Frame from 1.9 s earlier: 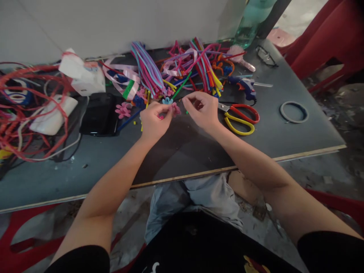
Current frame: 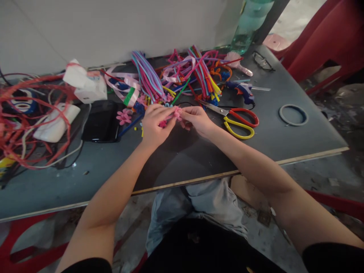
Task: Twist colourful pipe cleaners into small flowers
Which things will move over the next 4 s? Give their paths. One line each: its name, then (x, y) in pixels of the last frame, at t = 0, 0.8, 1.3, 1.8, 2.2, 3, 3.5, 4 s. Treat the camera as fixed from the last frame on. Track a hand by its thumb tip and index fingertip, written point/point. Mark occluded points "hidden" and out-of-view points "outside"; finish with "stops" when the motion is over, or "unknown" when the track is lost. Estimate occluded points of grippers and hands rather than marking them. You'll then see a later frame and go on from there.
left hand: (176, 116)/(177, 108) (173, 114)/(173, 115) (175, 118)/(174, 118) (179, 117)/(175, 108) (177, 116)/(177, 112) (175, 113)/(172, 114) (172, 112)/(170, 113) (166, 117)/(165, 126)
right hand: (171, 107)/(179, 120) (172, 109)/(179, 120) (175, 115)/(178, 120) (173, 108)/(178, 115) (175, 113)/(177, 118) (171, 111)/(177, 116) (176, 114)/(177, 116) (172, 117)/(173, 121)

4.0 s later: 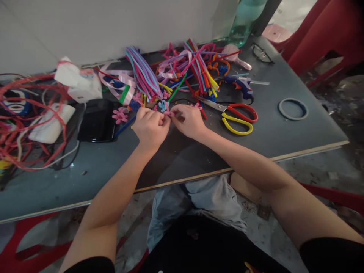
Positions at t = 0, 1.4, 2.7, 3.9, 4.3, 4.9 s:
pink pipe cleaner flower: (169, 114) (172, 113) (175, 107) (175, 108) (173, 114) (175, 115)
left hand: (162, 114)/(162, 124) (168, 112)/(168, 117) (174, 113)/(173, 114) (171, 109)/(173, 108) (173, 113)/(173, 108) (173, 116)/(174, 111)
right hand: (168, 114)/(170, 118) (170, 113)/(172, 118) (170, 101)/(177, 113) (169, 107)/(173, 109) (166, 106)/(175, 117) (164, 111)/(177, 119)

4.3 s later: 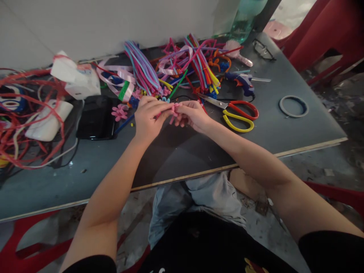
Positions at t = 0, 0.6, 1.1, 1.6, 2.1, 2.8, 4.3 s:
right hand: (167, 103)/(176, 115) (165, 108)/(178, 116) (169, 101)/(177, 108) (170, 106)/(176, 109) (171, 105)/(175, 108) (172, 107)/(172, 109) (166, 113)/(173, 116)

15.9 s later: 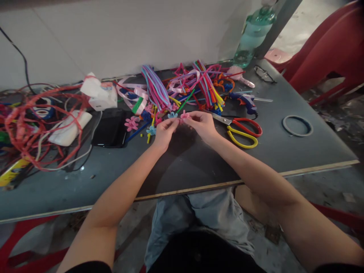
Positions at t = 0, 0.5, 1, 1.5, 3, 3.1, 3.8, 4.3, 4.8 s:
pink pipe cleaner flower: (184, 116) (183, 118) (182, 122) (181, 120) (179, 118) (176, 118) (180, 119) (182, 120) (180, 122)
right hand: (181, 118)/(182, 118) (182, 120)/(179, 119) (178, 122)/(181, 125) (180, 121)/(181, 121) (186, 111)/(180, 120) (182, 118)/(179, 117) (178, 124)/(177, 124) (180, 124)/(182, 127) (183, 124)/(180, 126)

